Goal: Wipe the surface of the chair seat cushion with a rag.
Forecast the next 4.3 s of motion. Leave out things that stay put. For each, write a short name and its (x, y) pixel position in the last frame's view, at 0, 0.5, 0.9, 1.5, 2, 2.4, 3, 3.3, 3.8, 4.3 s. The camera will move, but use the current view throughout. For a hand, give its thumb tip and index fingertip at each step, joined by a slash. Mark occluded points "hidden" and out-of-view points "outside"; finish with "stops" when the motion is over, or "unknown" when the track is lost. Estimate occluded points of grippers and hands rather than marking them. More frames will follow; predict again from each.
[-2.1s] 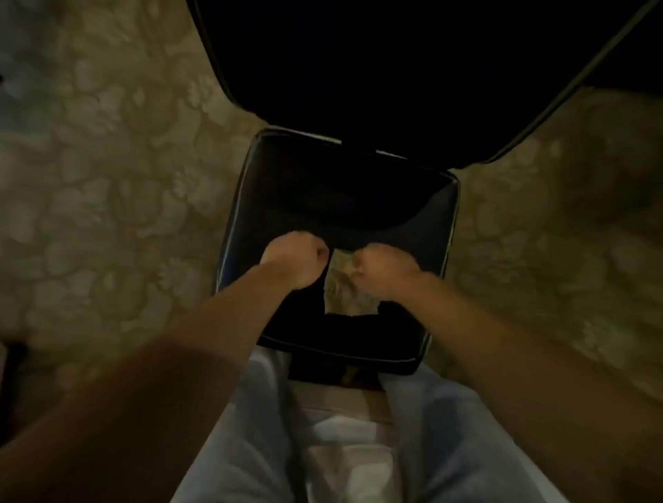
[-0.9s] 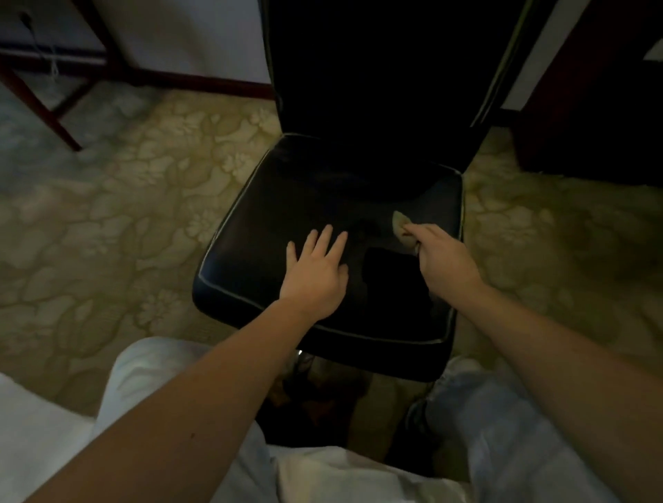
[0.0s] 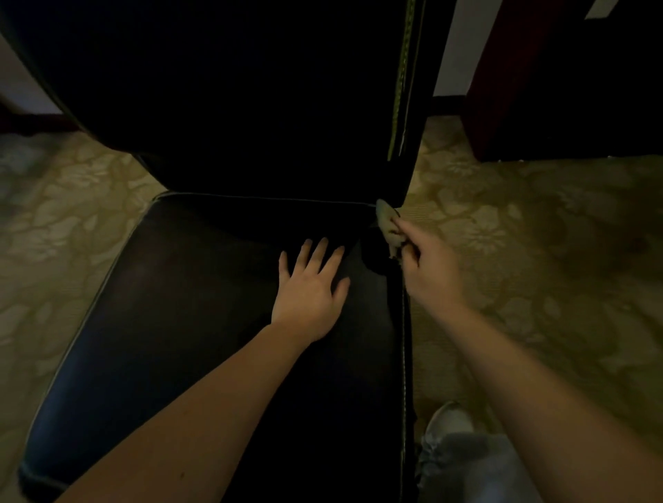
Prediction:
small tan rag: (390, 227) (385, 243) (382, 239) (381, 223) (379, 229) (380, 237) (381, 241) (382, 230) (379, 232) (378, 239)
right hand: (406, 244)/(396, 215) (387, 239)/(387, 229) (381, 235)/(389, 212) (386, 231)/(387, 212) (388, 232)/(384, 216) (389, 240)/(385, 219) (383, 257)/(377, 232) (384, 244)/(381, 218) (376, 250)/(370, 226) (375, 263)/(369, 235)

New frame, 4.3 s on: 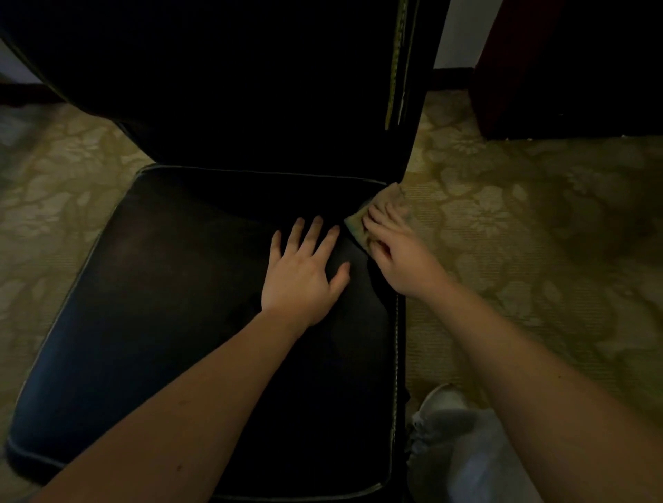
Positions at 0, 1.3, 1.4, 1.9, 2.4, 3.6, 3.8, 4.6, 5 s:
small tan rag: (375, 216) (371, 220) (368, 226) (371, 223) (370, 215) (370, 230) (371, 240) (371, 238) (369, 255)
left hand: (346, 261)/(333, 223) (346, 272)/(319, 231) (346, 272)/(319, 230) (347, 290)/(328, 242) (348, 287)/(326, 240) (348, 281)/(325, 238) (345, 279)/(326, 237) (341, 293)/(332, 253) (343, 293)/(332, 254)
right hand: (371, 241)/(365, 212) (375, 237)/(380, 205) (373, 244)/(377, 211) (376, 239)/(381, 207) (378, 229)/(382, 197) (377, 246)/(383, 215) (378, 257)/(380, 227) (377, 253)/(384, 222) (373, 275)/(379, 244)

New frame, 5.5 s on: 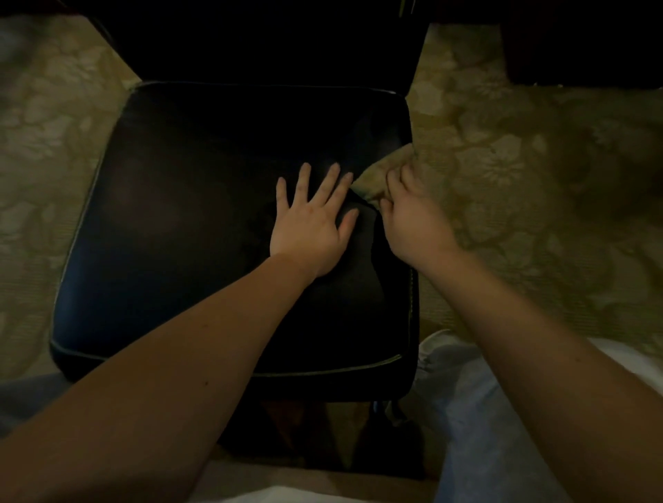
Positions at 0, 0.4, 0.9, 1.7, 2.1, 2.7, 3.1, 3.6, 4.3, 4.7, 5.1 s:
small tan rag: (383, 174) (388, 165) (391, 167) (394, 181) (392, 159) (390, 164) (389, 167) (390, 167) (388, 170) (385, 189) (382, 187)
black leather swivel chair: (252, 197) (250, 200) (247, 200) (245, 201) (246, 202) (249, 202) (250, 202) (255, 205) (252, 207) stops
left hand: (354, 209)/(346, 170) (354, 209)/(347, 169) (355, 208)/(348, 169) (354, 207)/(347, 167) (355, 201)/(347, 163) (355, 200)/(346, 163) (355, 198)/(345, 163) (360, 199)/(344, 158) (363, 228)/(344, 181) (363, 231)/(336, 181) (370, 232)/(331, 179)
right hand: (384, 195)/(395, 163) (391, 182)/(403, 152) (393, 184)/(403, 153) (400, 207)/(405, 167) (401, 176)/(401, 145) (399, 180)/(396, 153) (399, 184)/(395, 158) (400, 184)/(394, 156) (390, 187)/(399, 153) (395, 209)/(390, 174) (393, 207)/(390, 172)

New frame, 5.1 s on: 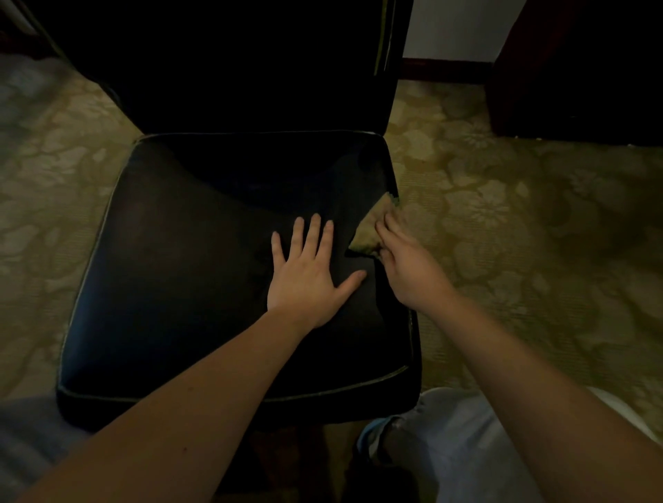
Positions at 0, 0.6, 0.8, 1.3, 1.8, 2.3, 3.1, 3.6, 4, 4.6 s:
small tan rag: (374, 227) (375, 227) (376, 226) (375, 226) (378, 230) (378, 234) (381, 224) (375, 231) (377, 245) (380, 248)
left hand: (362, 267)/(328, 218) (363, 266)/(329, 217) (363, 267)/(338, 218) (364, 265)/(342, 218) (366, 264)/(341, 217) (367, 264)/(341, 216) (366, 268)/(340, 216) (347, 274)/(320, 222) stops
right hand: (384, 245)/(381, 214) (385, 247)/(381, 215) (385, 244)/(381, 215) (385, 244)/(382, 213) (388, 248)/(384, 217) (387, 253)/(385, 219) (390, 243)/(391, 210) (384, 249)/(382, 217) (386, 266)/(383, 233) (389, 270)/(384, 237)

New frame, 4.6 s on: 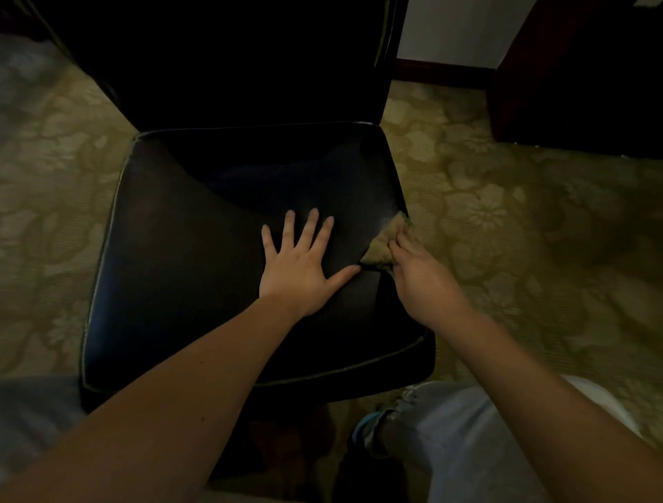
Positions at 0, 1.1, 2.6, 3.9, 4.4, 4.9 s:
small tan rag: (386, 243) (391, 238) (403, 234) (393, 232) (399, 238) (406, 249)
left hand: (356, 263)/(329, 213) (358, 266)/(329, 213) (359, 263)/(329, 211) (361, 277)/(354, 228) (363, 287)/(360, 237) (363, 286)/(359, 236)
right hand: (394, 264)/(391, 233) (397, 257)/(393, 228) (403, 248)/(403, 233) (403, 248)/(401, 231) (410, 254)/(406, 240) (418, 264)/(415, 257)

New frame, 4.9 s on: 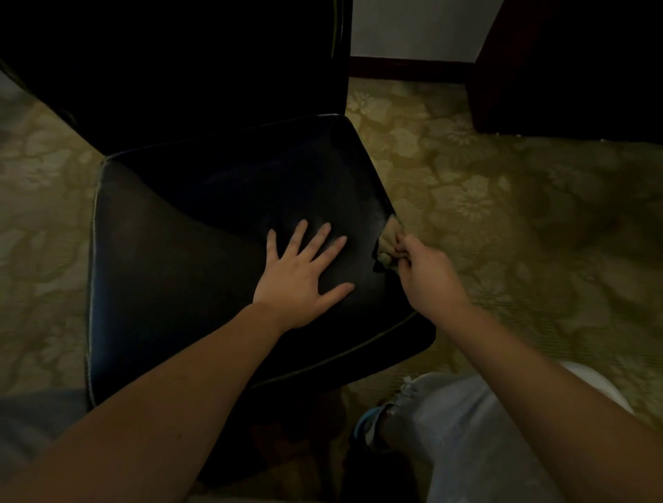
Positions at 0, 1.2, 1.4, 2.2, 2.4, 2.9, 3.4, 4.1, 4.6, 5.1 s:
small tan rag: (391, 242) (402, 227) (394, 214) (416, 233) (410, 228) (410, 236) (423, 248) (418, 251) (429, 244) (427, 234)
left hand: (350, 280)/(343, 232) (363, 265)/(346, 218) (363, 262)/(345, 217) (366, 255)/(346, 211) (366, 257)/(347, 213) (346, 278)/(339, 232) (350, 279)/(340, 231) (350, 279)/(340, 231) (356, 269)/(341, 224) (359, 265)/(341, 220)
right hand: (403, 256)/(399, 249) (409, 240)/(406, 229) (400, 223)/(397, 213) (422, 248)/(418, 237) (416, 243)/(412, 231) (415, 251)/(411, 237) (431, 263)/(427, 249) (418, 268)/(427, 241) (430, 259)/(436, 242) (431, 246)/(431, 239)

